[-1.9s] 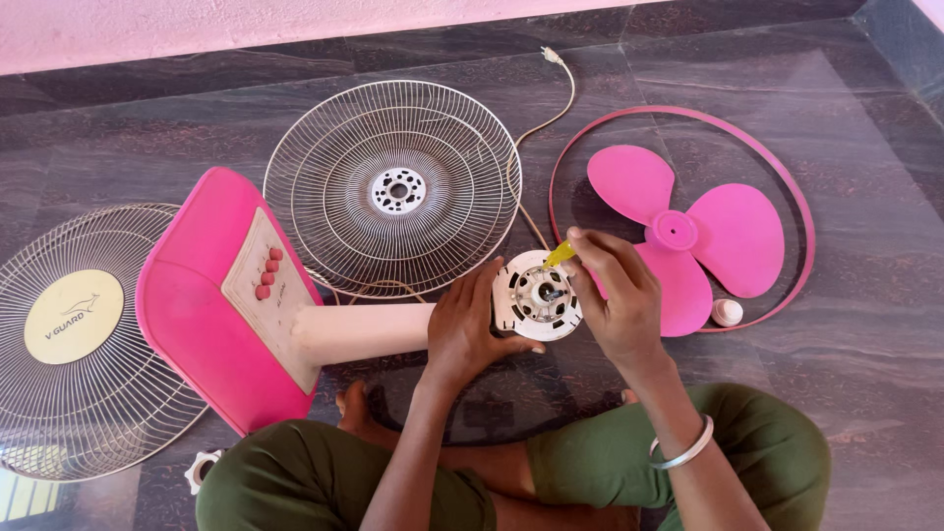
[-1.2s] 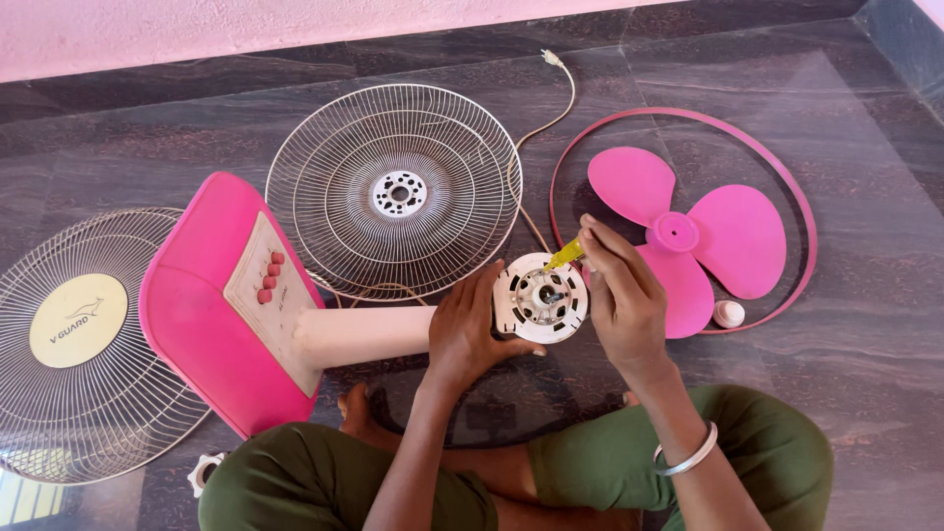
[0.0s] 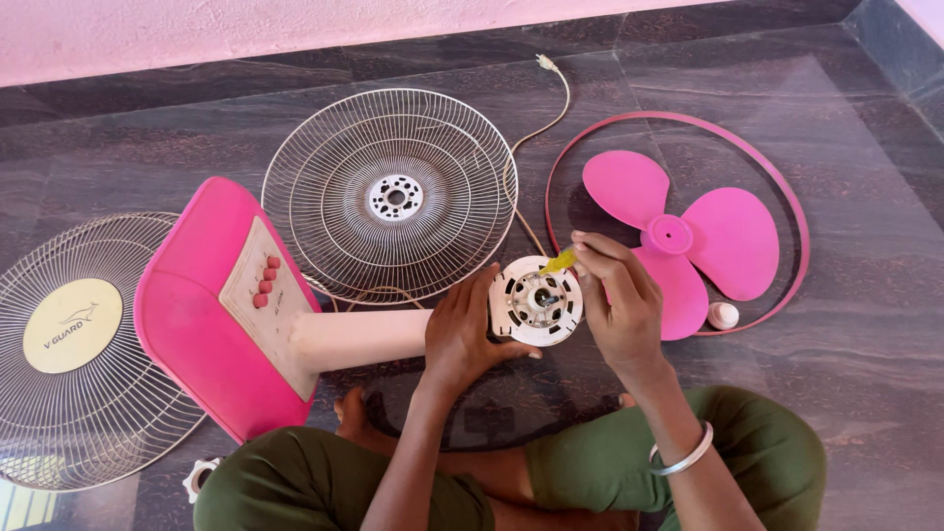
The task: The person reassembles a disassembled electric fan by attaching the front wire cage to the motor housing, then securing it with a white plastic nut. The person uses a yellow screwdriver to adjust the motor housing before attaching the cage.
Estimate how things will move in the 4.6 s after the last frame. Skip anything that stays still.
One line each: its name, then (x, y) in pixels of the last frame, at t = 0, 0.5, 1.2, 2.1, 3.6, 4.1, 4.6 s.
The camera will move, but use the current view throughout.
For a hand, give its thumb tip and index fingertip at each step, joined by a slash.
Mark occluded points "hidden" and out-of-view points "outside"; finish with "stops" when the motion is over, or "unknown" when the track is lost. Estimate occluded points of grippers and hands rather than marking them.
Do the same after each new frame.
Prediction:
right hand: (574, 265)/(580, 251) (580, 266)/(572, 234) (578, 265)/(573, 239) (576, 268)/(572, 246) (576, 270)/(572, 248) (566, 274)/(573, 250) (559, 278)/(563, 251)

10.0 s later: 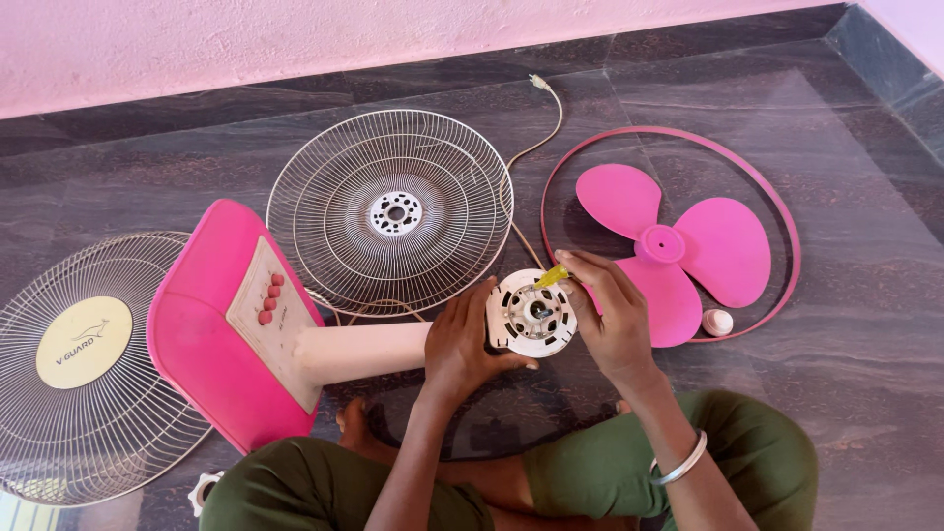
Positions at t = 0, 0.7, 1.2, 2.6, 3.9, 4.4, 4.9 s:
yellow screwdriver: (553, 276) (549, 280) (552, 282) (553, 280) (535, 300) stops
right hand: (563, 283)/(564, 254) (561, 286)/(565, 261) (556, 289)/(561, 262) (560, 289)/(563, 262) (549, 304)/(551, 276) (557, 304)/(548, 274) (536, 310)/(550, 284)

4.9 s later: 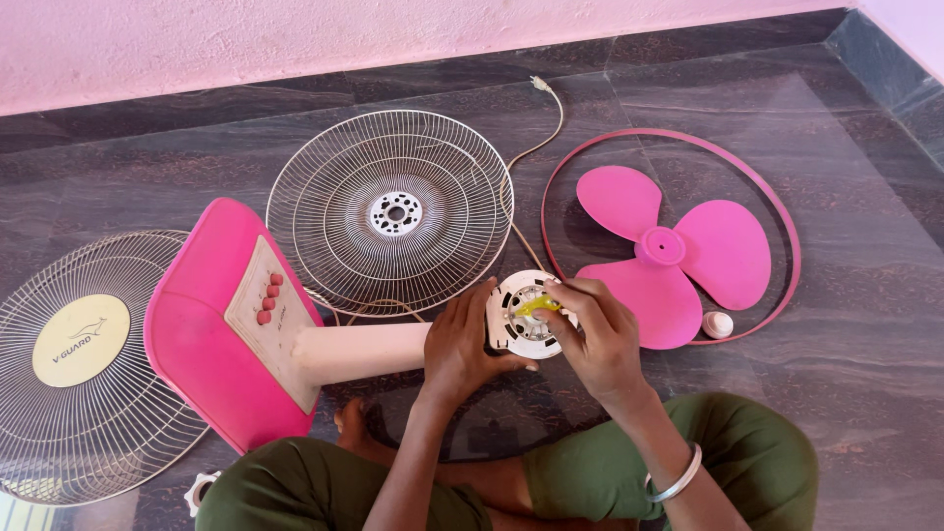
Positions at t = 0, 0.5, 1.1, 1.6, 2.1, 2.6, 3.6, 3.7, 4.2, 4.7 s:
yellow screwdriver: (535, 305) (534, 305) (533, 312) (529, 307) (530, 305) (533, 303) (529, 306) (527, 305) (560, 305) (567, 310)
right hand: (537, 313)/(551, 287) (542, 312)/(548, 283) (532, 318)/(545, 300) (538, 314)/(539, 289) (542, 314)/(541, 290) (538, 309)/(550, 288) (536, 319)/(542, 294) (539, 320)/(544, 294) (568, 306)/(574, 275) (582, 313)/(581, 282)

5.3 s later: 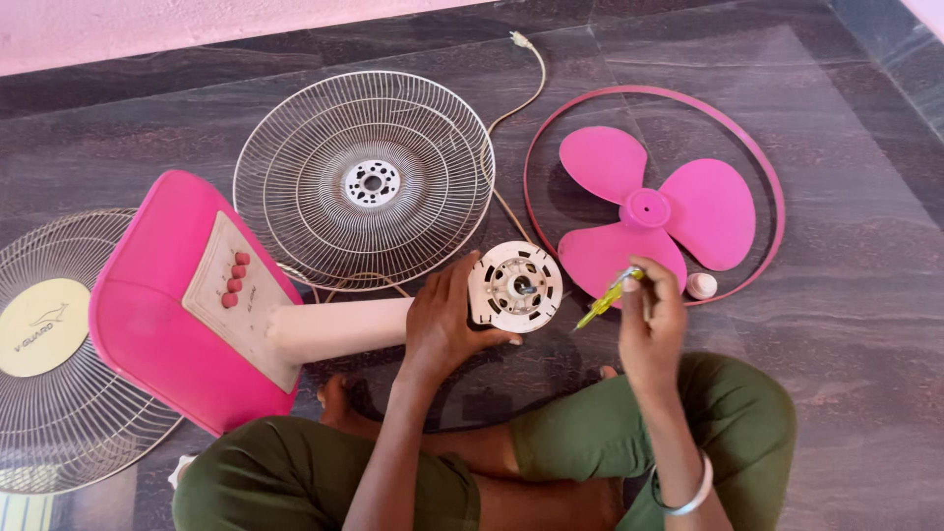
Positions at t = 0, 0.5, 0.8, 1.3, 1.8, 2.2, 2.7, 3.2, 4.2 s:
yellow screwdriver: (608, 298) (581, 301) (583, 311) (589, 304) (584, 301) (578, 286) (544, 275) (533, 280) (521, 288)
pink and white fan body with motor housing: (307, 332) (311, 337) (314, 336) (315, 347) stops
left hand: (517, 346)/(471, 254) (519, 352)/(476, 266) (519, 364)/(479, 275) (520, 392)/(481, 300) (522, 426)/(487, 324) (522, 440)/(487, 333) (520, 450)/(486, 319) (505, 371)/(492, 329) (493, 345)/(489, 332)
right hand: (628, 279)/(631, 260) (557, 288)/(557, 273) (558, 300)/(560, 286) (568, 303)/(565, 298) (582, 277)/(579, 257) (572, 261)/(576, 246) (561, 255)/(563, 252) (556, 267)/(560, 261) (547, 276)/(553, 272)

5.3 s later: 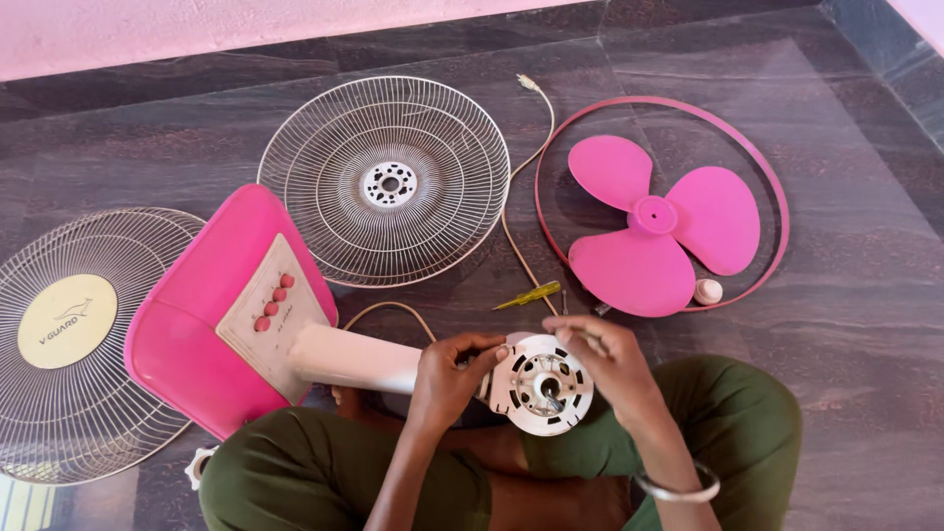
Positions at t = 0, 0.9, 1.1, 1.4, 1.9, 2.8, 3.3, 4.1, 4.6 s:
wire fan cage with perforated white hub: (389, 183) (389, 183) (389, 183) (389, 183) (389, 183) (389, 183) (389, 183) (379, 164) (405, 171)
left hand: (504, 353)/(500, 341) (514, 363)/(510, 333) (513, 363)/(509, 335) (502, 347)/(495, 322) (488, 331)/(481, 308) (493, 329)/(491, 324) (434, 271)/(422, 262) (421, 273)/(421, 272) (423, 277)/(424, 273)
right hand: (562, 335)/(549, 323) (558, 357)/(550, 329) (557, 356)/(549, 328) (555, 344)/(544, 323) (532, 319)/(521, 301) (525, 312)/(515, 298) (497, 251)/(496, 253) (474, 223)/(471, 225) (497, 232)/(493, 234)

